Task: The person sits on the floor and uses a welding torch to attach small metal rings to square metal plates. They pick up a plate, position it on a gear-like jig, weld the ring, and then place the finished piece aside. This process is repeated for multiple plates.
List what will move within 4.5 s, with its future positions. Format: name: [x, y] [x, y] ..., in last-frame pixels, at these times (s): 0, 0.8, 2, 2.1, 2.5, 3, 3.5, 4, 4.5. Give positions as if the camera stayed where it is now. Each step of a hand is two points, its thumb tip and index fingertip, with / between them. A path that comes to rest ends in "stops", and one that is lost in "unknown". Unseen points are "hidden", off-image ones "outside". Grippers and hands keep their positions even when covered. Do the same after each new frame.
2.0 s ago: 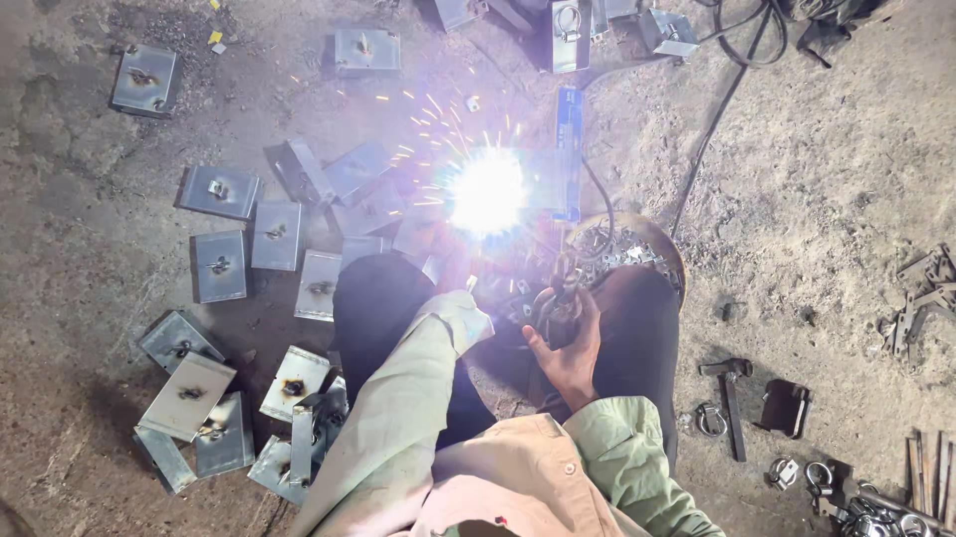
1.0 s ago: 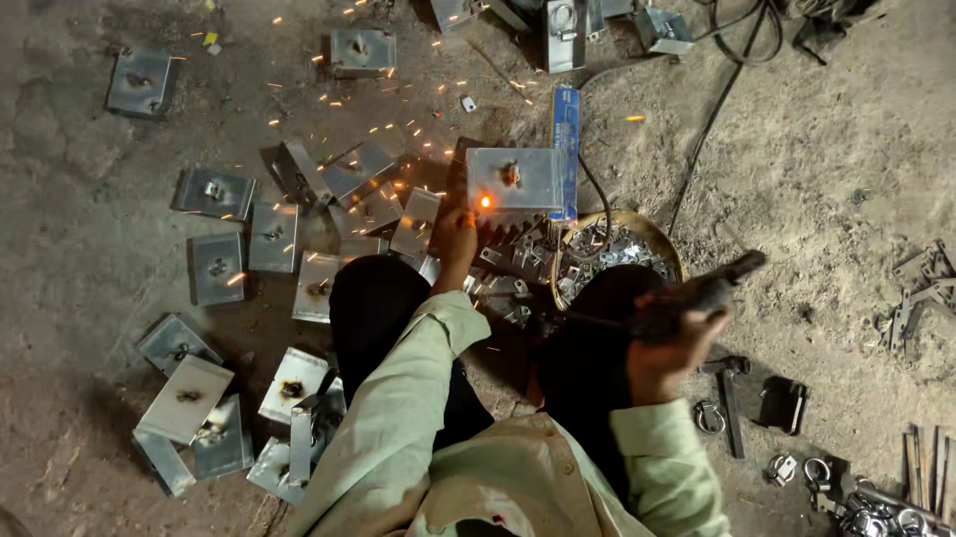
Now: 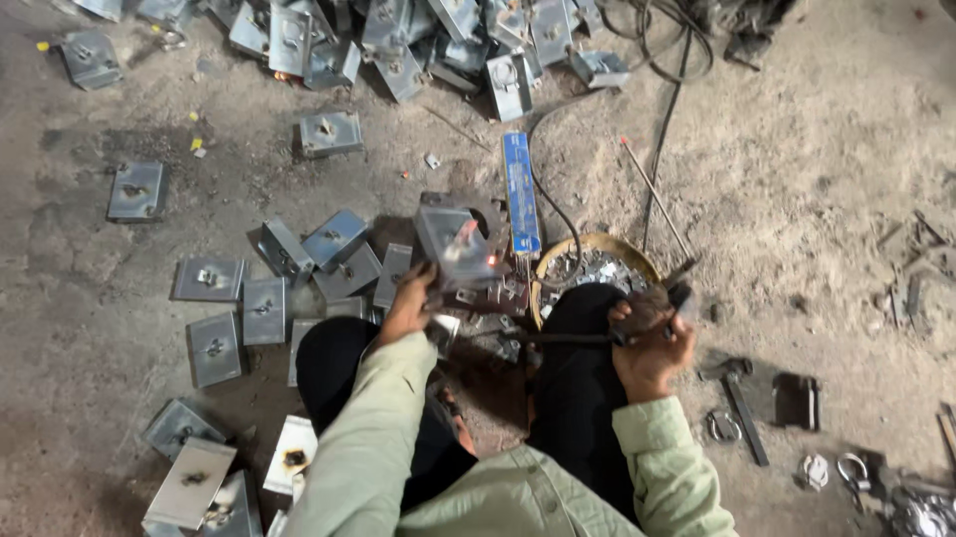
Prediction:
welding electrode holder: [653, 306] [527, 330] [524, 325] [524, 326] [524, 321] [525, 321] [524, 317] [624, 282] [628, 287]
rectangular metal plate: [456, 243] [444, 220] [446, 220] [446, 221] [445, 214] [443, 215] [440, 212] [439, 223] [468, 224]
left hand: [433, 267]/[438, 268] [448, 264]/[431, 237] [452, 259]/[445, 241] [452, 260]/[444, 242] [453, 256]/[444, 244] [451, 256]/[441, 241] [445, 254]/[447, 253] [450, 264]/[448, 255] [433, 260]/[404, 253]
right hand: [681, 316]/[653, 286] [510, 357]/[544, 311] [509, 350]/[537, 301] [507, 348]/[536, 301] [505, 346]/[536, 300] [506, 344]/[532, 298] [506, 340]/[537, 294] [590, 300]/[647, 275] [592, 308]/[650, 280]

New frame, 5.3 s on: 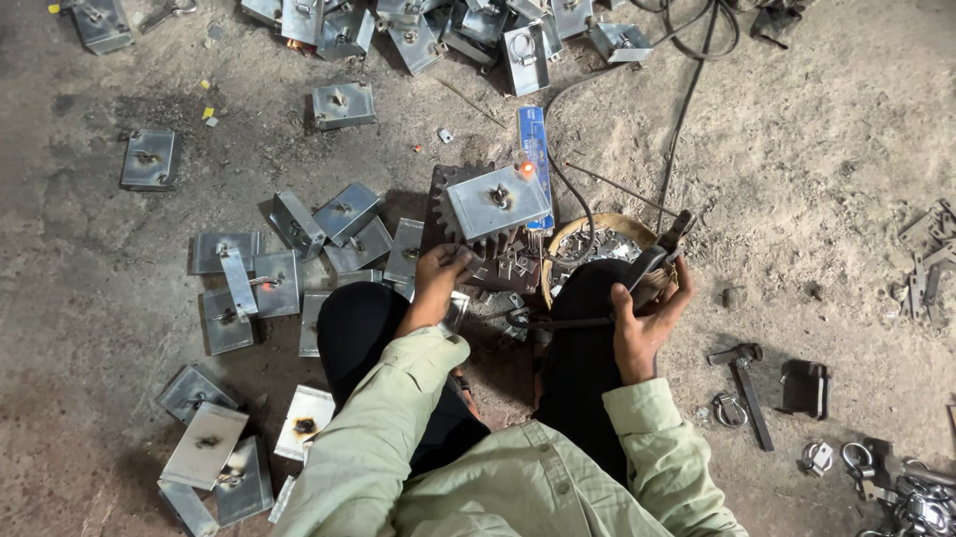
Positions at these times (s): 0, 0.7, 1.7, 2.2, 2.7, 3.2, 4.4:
welding electrode holder: [654, 265] [648, 276] [552, 312] [537, 312] [536, 312] [538, 312] [651, 307]
left hand: [466, 257]/[464, 251] [476, 255]/[469, 245] [459, 244]/[462, 248] [459, 245]/[460, 247] [462, 247]/[458, 247] [461, 252]/[425, 237] [462, 250]/[461, 258]
right hand: [618, 285]/[680, 256] [604, 292]/[680, 265] [524, 346]/[577, 303] [512, 343]/[560, 298] [508, 339]/[552, 293] [514, 334]/[554, 291] [634, 329]/[663, 292]

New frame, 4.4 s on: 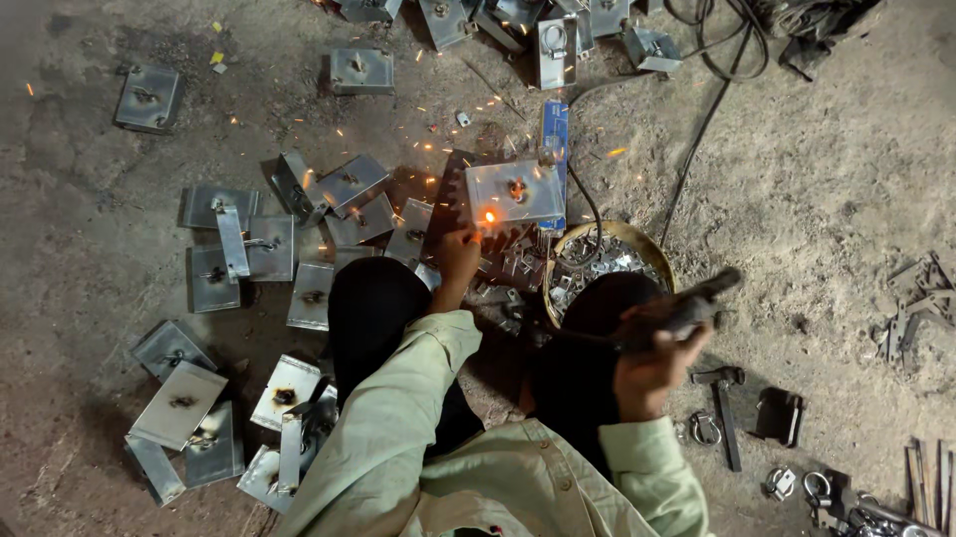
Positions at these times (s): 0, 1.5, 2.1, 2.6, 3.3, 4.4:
welding electrode holder: [677, 313] [656, 304] [550, 303] [540, 306] [558, 293] [558, 292]
rectangular metal plate: [514, 192] [466, 179] stops
left hand: [479, 232]/[476, 240] [459, 206]/[460, 203] [459, 215]/[452, 201] [459, 214]/[459, 209] stops
right hand: [658, 333]/[690, 300] [619, 315]/[682, 282] [527, 326]/[564, 283] [518, 323]/[536, 287] [536, 309]/[566, 275] [534, 310]/[572, 269]

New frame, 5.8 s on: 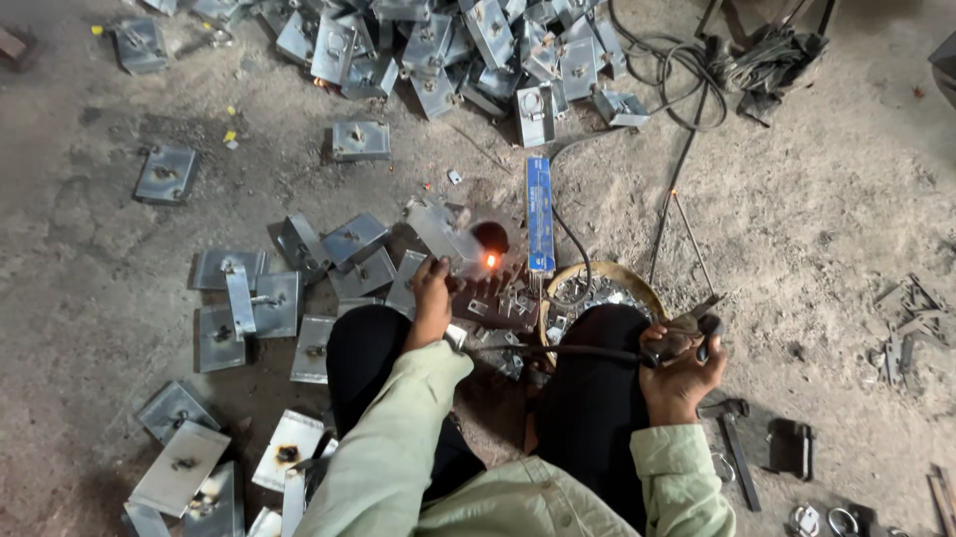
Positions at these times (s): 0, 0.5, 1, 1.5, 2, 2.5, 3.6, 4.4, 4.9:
welding electrode holder: [681, 334] [684, 333] [686, 323] [705, 310] [765, 359] [731, 335] [716, 340] [742, 354] [697, 339]
rectangular metal plate: [445, 237] outside hidden hidden hidden hidden hidden hidden hidden
rectangular metal plate: [239, 298] [239, 298] [239, 298] [239, 298] [239, 298] [278, 332] [309, 266] [298, 251] [480, 201]
left hand: [446, 258]/[449, 257] [404, 34]/outside [329, 332]/[317, 322] [307, 362]/[294, 351] [272, 326]/[249, 343] [265, 335]/[276, 332] [344, 320]/[335, 312] [300, 261]/[296, 257] [424, 190]/[416, 176]
right hand: [722, 338]/[690, 321] [719, 337]/[685, 321] [722, 331]/[688, 303] [731, 300]/[695, 285] [800, 336]/[760, 316] [777, 348]/[742, 327] [762, 356]/[720, 326] [793, 373]/[744, 349] [740, 350]/[695, 320]

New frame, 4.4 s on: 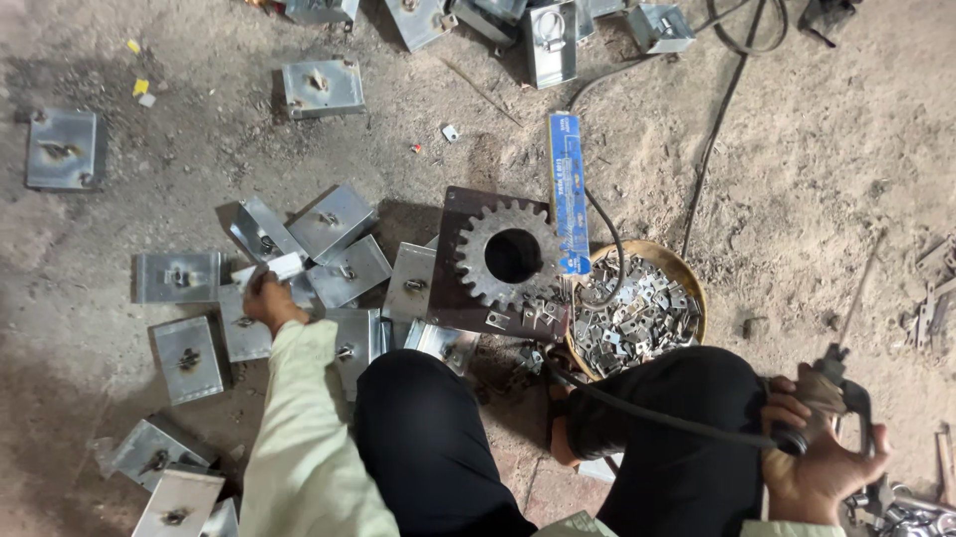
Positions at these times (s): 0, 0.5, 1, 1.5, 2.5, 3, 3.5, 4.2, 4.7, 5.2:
welding electrode holder: [817, 400] [768, 384] [771, 379] [761, 378] [711, 387] [611, 393] [587, 409] [582, 404] [577, 408] [578, 400]
rectangular metal plate: [269, 272] [515, 235] [532, 255] stops
left hand: [271, 267]/[265, 262] [429, 201]/[417, 182] [460, 269]/[447, 262] [478, 320]/[453, 310] [476, 290]/[469, 285] [470, 269]/[463, 275] [470, 273]/[467, 269] [470, 273]/[470, 271] [473, 276]/[472, 272] [465, 271]/[455, 261]
right hand: [883, 434]/[819, 392] [822, 404]/[765, 358] [826, 401]/[768, 354] [815, 400]/[753, 351] [682, 401]/[730, 362] [570, 420]/[631, 376] [555, 428]/[614, 378] [549, 423]/[608, 374] [542, 427]/[599, 374] [541, 420]/[597, 372]

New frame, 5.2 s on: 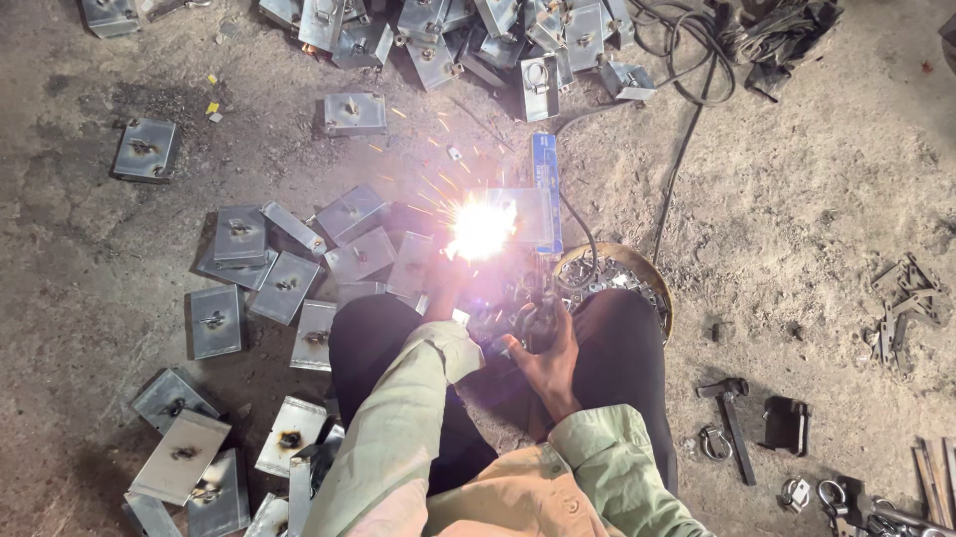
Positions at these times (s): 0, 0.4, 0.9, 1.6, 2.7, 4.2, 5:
welding electrode holder: [538, 321] [529, 323] [565, 313] [658, 308] [571, 325] [558, 321] [699, 301]
rectangular metal plate: [508, 216] [508, 216] [508, 216] [505, 216] [460, 218] [458, 228] [460, 220]
left hand: [462, 253]/[454, 248] [460, 250]/[456, 247] [460, 250]/[461, 252] [463, 197]/[465, 179] [439, 236]/[442, 229] [449, 245]/[455, 247] [450, 251]/[454, 246]
right hand: [508, 338]/[553, 297] [506, 340]/[542, 291] [533, 323]/[582, 287] [688, 313]/[653, 290] [541, 341]/[596, 296] [532, 333]/[566, 287] [666, 308]/[733, 294]

